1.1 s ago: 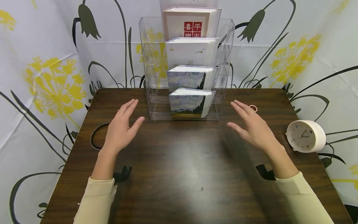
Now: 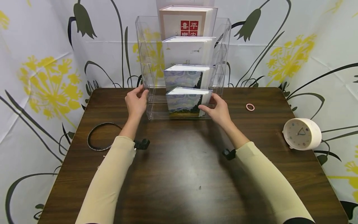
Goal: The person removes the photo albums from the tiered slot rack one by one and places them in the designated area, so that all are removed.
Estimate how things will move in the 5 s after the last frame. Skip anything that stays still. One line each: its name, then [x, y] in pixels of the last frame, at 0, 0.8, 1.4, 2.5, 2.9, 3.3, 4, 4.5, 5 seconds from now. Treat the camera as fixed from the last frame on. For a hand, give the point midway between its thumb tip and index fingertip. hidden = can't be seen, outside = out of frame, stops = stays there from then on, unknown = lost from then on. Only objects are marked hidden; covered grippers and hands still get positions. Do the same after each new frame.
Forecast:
small landscape painting photo album: [187, 105] [188, 104] [188, 103] [236, 110] [240, 125] [235, 127] [235, 123] stops
right hand: [195, 103] [193, 104] [194, 102] [240, 110] [243, 124] [238, 125] [239, 122] stops

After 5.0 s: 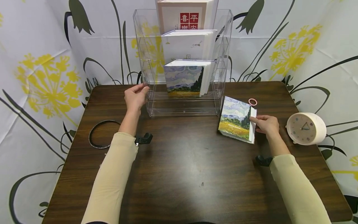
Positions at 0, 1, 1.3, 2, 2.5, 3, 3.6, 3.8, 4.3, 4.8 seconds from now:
landscape painting photo album: [187, 80] [187, 80] [187, 80] [187, 80] [188, 80] [188, 80] [190, 77] [194, 75] [218, 65] [236, 91]
right hand: [244, 118] [246, 105] [229, 91] [200, 77] [195, 82] [195, 82] [197, 78] [201, 75] [222, 74] [238, 95]

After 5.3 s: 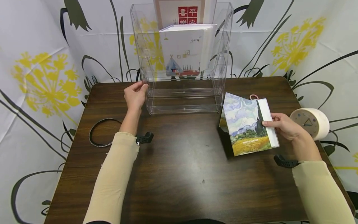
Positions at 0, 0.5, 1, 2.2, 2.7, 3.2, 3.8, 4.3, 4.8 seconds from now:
landscape painting photo album: [251, 126] [264, 141] [278, 158] [274, 156] [274, 156] [265, 159] stops

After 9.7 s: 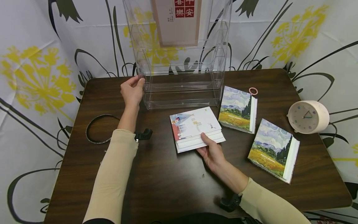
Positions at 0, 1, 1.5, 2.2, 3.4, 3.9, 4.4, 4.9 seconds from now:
right hand: [195, 133] [188, 144] [189, 148] [189, 149] [196, 116] [200, 68] [202, 39] [202, 23]

